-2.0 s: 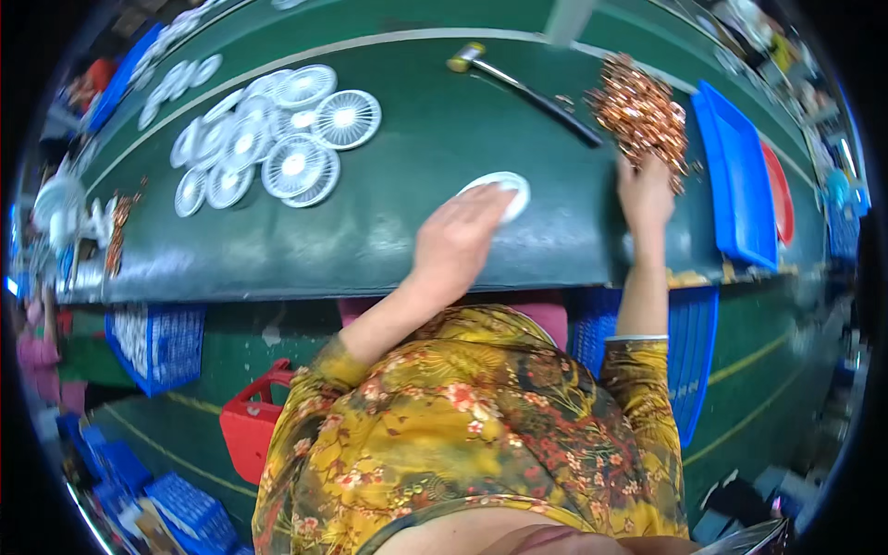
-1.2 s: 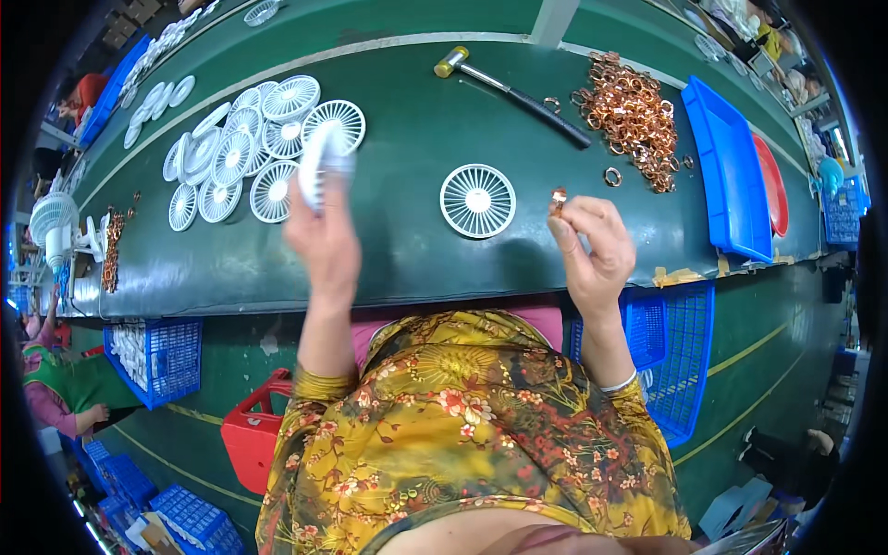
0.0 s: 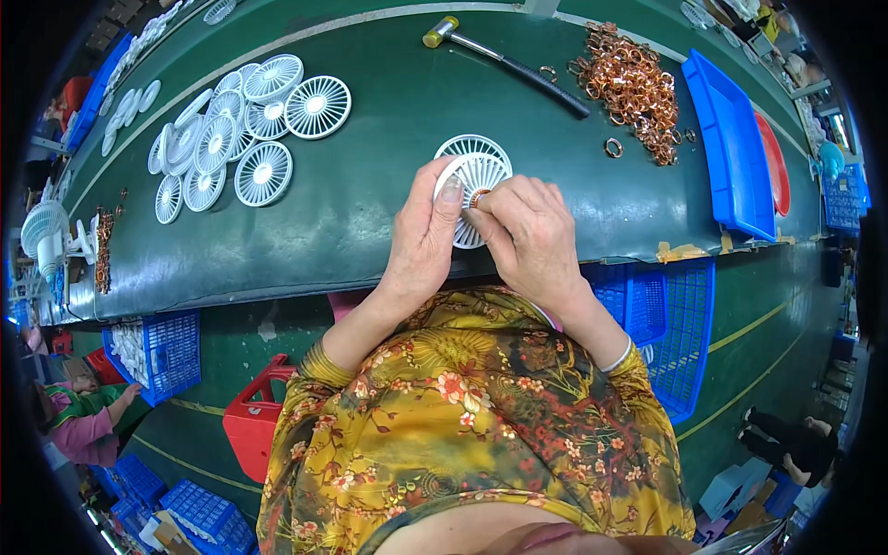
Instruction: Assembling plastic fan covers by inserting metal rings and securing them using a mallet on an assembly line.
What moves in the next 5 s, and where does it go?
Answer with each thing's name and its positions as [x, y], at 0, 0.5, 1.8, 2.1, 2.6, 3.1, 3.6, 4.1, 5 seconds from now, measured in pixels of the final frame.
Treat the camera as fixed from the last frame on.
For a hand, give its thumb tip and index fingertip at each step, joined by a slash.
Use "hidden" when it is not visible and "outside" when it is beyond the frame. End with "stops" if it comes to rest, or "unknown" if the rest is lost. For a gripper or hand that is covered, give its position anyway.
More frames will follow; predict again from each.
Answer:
white plastic fan cover: [473, 198] [482, 239] [401, 167] stops
white plastic fan cover: [316, 107] [316, 107] [331, 101] [314, 156] [448, 181] [479, 281] [369, 163] stops
white plastic fan cover: [262, 173] [262, 173] [262, 173] [262, 173] [262, 173] [262, 173] [262, 173] [264, 174] [443, 207]
copper metal ring: [479, 200] [485, 243] hidden hidden hidden hidden hidden hidden hidden
copper metal ring: [613, 147] [613, 147] hidden [572, 154] [460, 182] hidden hidden hidden hidden
copper metal ring: hidden hidden hidden hidden hidden hidden hidden [583, 143] [454, 206]
left hand: [453, 183]/[459, 161] [449, 201]/[483, 187] [355, 113]/[322, 76] [323, 136]/[294, 135] [429, 171]/[433, 163] [474, 292]/[479, 240] [382, 188]/[383, 144] [281, 190]/[260, 161] [436, 203]/[433, 175]
right hand: [474, 217]/[484, 211] [483, 265]/[487, 223] [610, 139]/[618, 145] [569, 170]/[572, 163] [464, 200]/[469, 193] [480, 308]/[461, 282] [591, 95]/[594, 91] [582, 153]/[583, 149] [462, 224]/[473, 218]

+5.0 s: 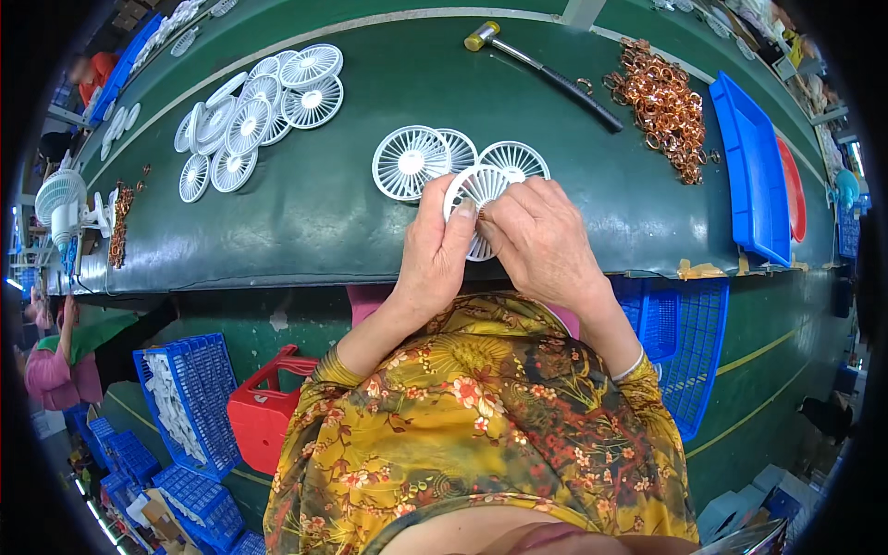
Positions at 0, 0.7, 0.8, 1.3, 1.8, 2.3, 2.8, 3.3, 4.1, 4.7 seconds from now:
white plastic fan cover: [476, 208] [433, 202] [354, 179] [354, 191] stops
white plastic fan cover: [248, 125] [248, 125] [248, 125] [255, 125] [309, 131] [478, 196] [508, 280] [265, 177] [309, 184] [309, 184]
white plastic fan cover: [312, 100] [312, 100] [312, 100] [312, 100] [312, 100] [312, 100] [312, 100] [312, 100] [301, 113] [266, 75]
white plastic fan cover: [311, 65] [311, 65] [311, 65] [311, 65] [311, 65] [311, 65] [311, 65] [311, 65] [301, 70] [247, 99]
copper metal ring: [481, 210] [439, 209] [365, 181] hidden hidden hidden hidden hidden hidden hidden
copper metal ring: hidden hidden hidden [615, 177] [551, 177] [486, 197] hidden hidden hidden hidden
copper metal ring: hidden hidden hidden hidden hidden hidden hidden hidden [625, 177] [648, 173]
left hand: [465, 204]/[463, 177] [432, 225]/[408, 176] [363, 192]/[339, 164] [315, 124]/[282, 91] [298, 146]/[295, 136] [471, 195]/[465, 168] [495, 279]/[507, 235] [276, 184]/[257, 167] [338, 90]/[310, 57] [170, 135]/[162, 135]
right hand: [488, 228]/[500, 222] [566, 170]/[562, 134] [616, 131]/[631, 113] [615, 176]/[624, 189] [547, 197]/[551, 184] [494, 209]/[503, 203] [505, 314]/[482, 283] [588, 72]/[595, 82] [631, 162]/[634, 175] [639, 189]/[649, 194]

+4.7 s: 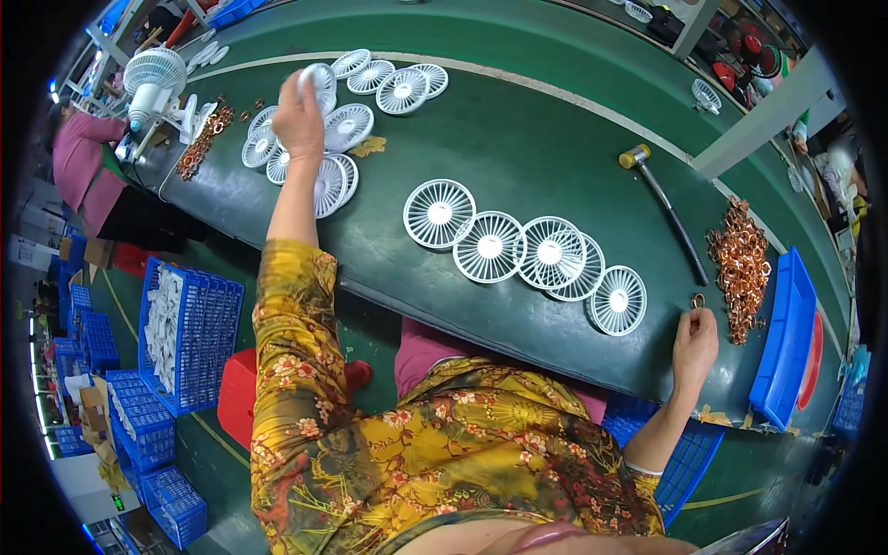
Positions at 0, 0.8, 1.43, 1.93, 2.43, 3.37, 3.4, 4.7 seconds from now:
white plastic fan cover: [316, 90] [297, 133] [576, 273] [571, 276] [542, 280] [403, 186] stops
yellow-faced mallet with black handle: [669, 211] [669, 211] [669, 211] [669, 211] [669, 211] [680, 317] [690, 321] [663, 289]
copper metal ring: [697, 301] [678, 269] [584, 286] [570, 281] [546, 285] hidden hidden hidden
left hand: [309, 78]/[299, 72] [299, 142]/[295, 120] [537, 246]/[558, 240] [564, 273]/[562, 243] [533, 289]/[529, 238] [589, 293]/[616, 224] [594, 296]/[625, 225] [589, 247]/[624, 164]
right hand: [684, 312]/[691, 319] [671, 275]/[679, 274] [571, 302]/[586, 296] [562, 298]/[578, 283] [608, 295]/[604, 268] [686, 356]/[679, 342] [692, 363]/[687, 345] [671, 328]/[674, 308]

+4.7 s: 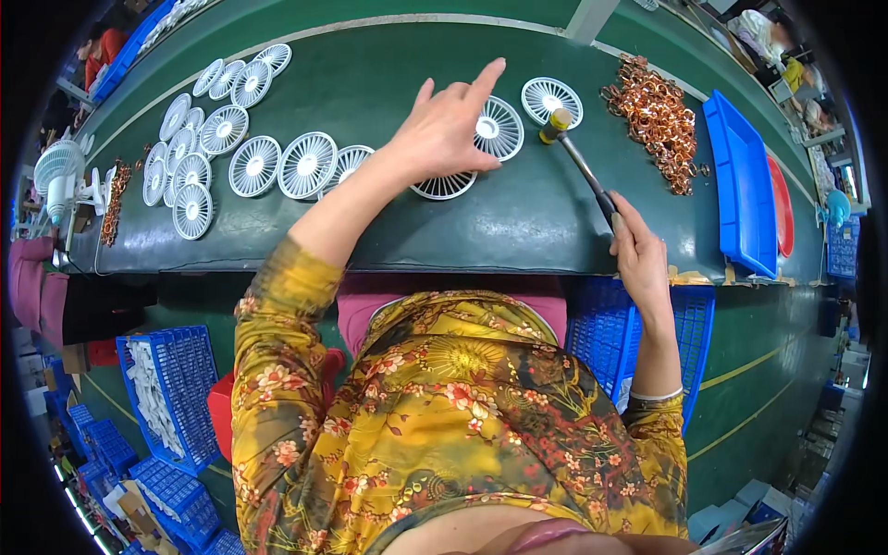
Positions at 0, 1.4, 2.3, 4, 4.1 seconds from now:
white plastic fan cover: [443, 169] outside stops
white plastic fan cover: [347, 172] [413, 190] [422, 209] outside outside
white plastic fan cover: [254, 166] [254, 166] [254, 166] [331, 208] [323, 213]
yellow-faced mallet with black handle: [590, 178] [575, 268] [484, 224] [478, 215] [477, 224]
left hand: [490, 161]/[496, 62] [454, 209]/[464, 119] [458, 229]/[408, 130] [372, 211]/[307, 151] [370, 219]/[306, 155]
right hand: [617, 218]/[614, 196] [613, 269]/[598, 246] [547, 245]/[529, 212] [544, 228]/[538, 195] [541, 234]/[541, 197]

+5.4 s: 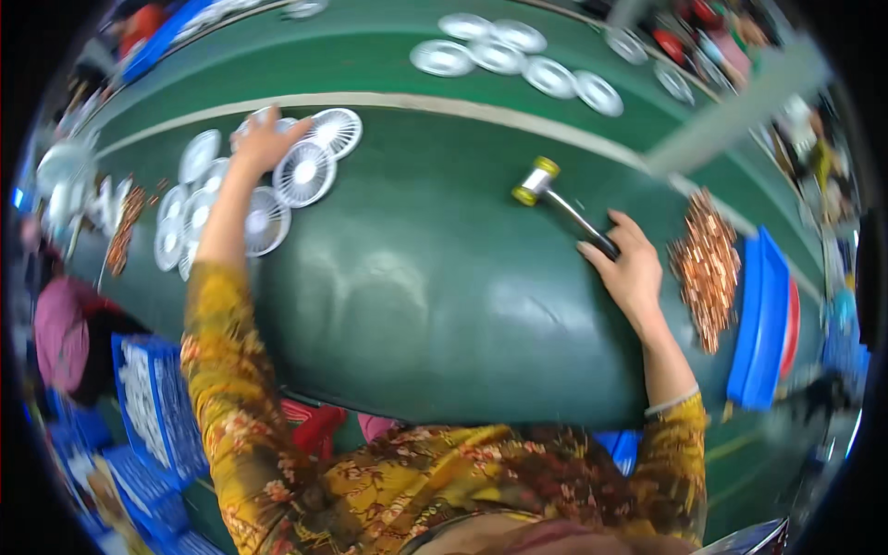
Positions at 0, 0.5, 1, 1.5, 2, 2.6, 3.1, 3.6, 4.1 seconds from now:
white plastic fan cover: [333, 133] [333, 133] [416, 206] [464, 283] [475, 296] [518, 336] [536, 364] stops
white plastic fan cover: [255, 128] [327, 172] stops
white plastic fan cover: [283, 135] [338, 208] [334, 215] stops
yellow-faced mallet with black handle: [577, 218] [578, 248] stops
copper metal ring: hidden hidden hidden [612, 242] [582, 285] [580, 308] [528, 324] [524, 330] [527, 333]
left hand: [314, 123]/[277, 102] [385, 214]/[366, 163] [432, 218]/[417, 168] [444, 279]/[453, 231] [464, 277]/[452, 260] [483, 294]/[493, 295] [513, 319]/[509, 295] stops
right hand: [589, 242]/[611, 242] [642, 198]/[656, 198] [645, 222]/[648, 219] [607, 245]/[612, 243] [584, 285]/[582, 282] [572, 325]/[579, 318] [526, 338]/[535, 335] [522, 337]/[532, 339] [519, 340]/[532, 341]

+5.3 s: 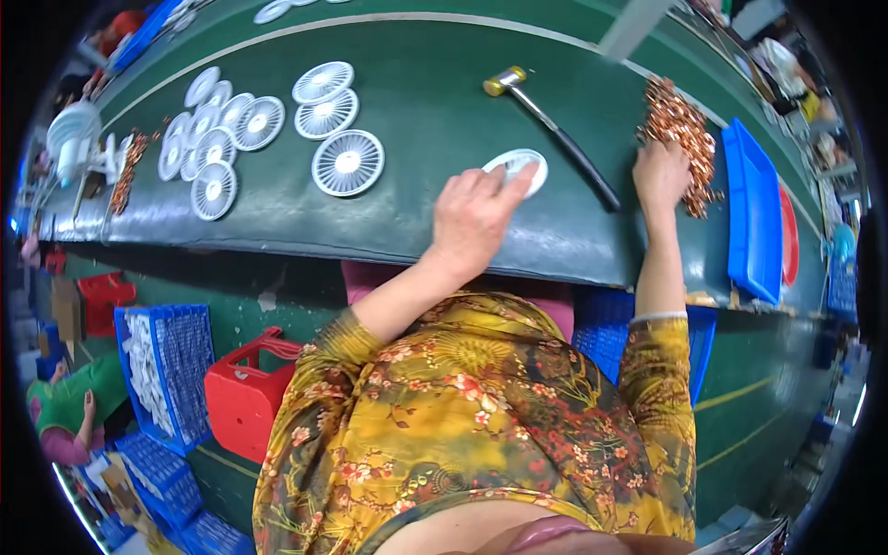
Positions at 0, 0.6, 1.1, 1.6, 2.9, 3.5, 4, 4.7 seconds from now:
white plastic fan cover: [347, 162] [342, 153] [339, 151] [510, 191] [455, 181] [439, 163] stops
white plastic fan cover: [322, 82] [322, 82] [322, 82] [322, 82] [322, 82] [371, 65] [501, 174] [500, 190]
copper metal ring: hidden [628, 151] [623, 147] [519, 195] hidden hidden hidden hidden
copper metal ring: hidden hidden hidden hidden hidden [578, 175] [505, 182] hidden
left hand: [511, 195]/[535, 164] [355, 166]/[335, 143] [343, 157]/[333, 147] [480, 173]/[492, 163] [463, 202]/[464, 159] [369, 82]/[352, 58] [479, 169]/[481, 149] [472, 195]/[477, 153]
right hand: [643, 150]/[654, 153] [623, 159]/[630, 158] [621, 156]/[624, 153] [511, 213]/[528, 211] [659, 169]/[663, 170] [567, 193]/[577, 187] [503, 202]/[517, 198] [496, 206]/[503, 176]

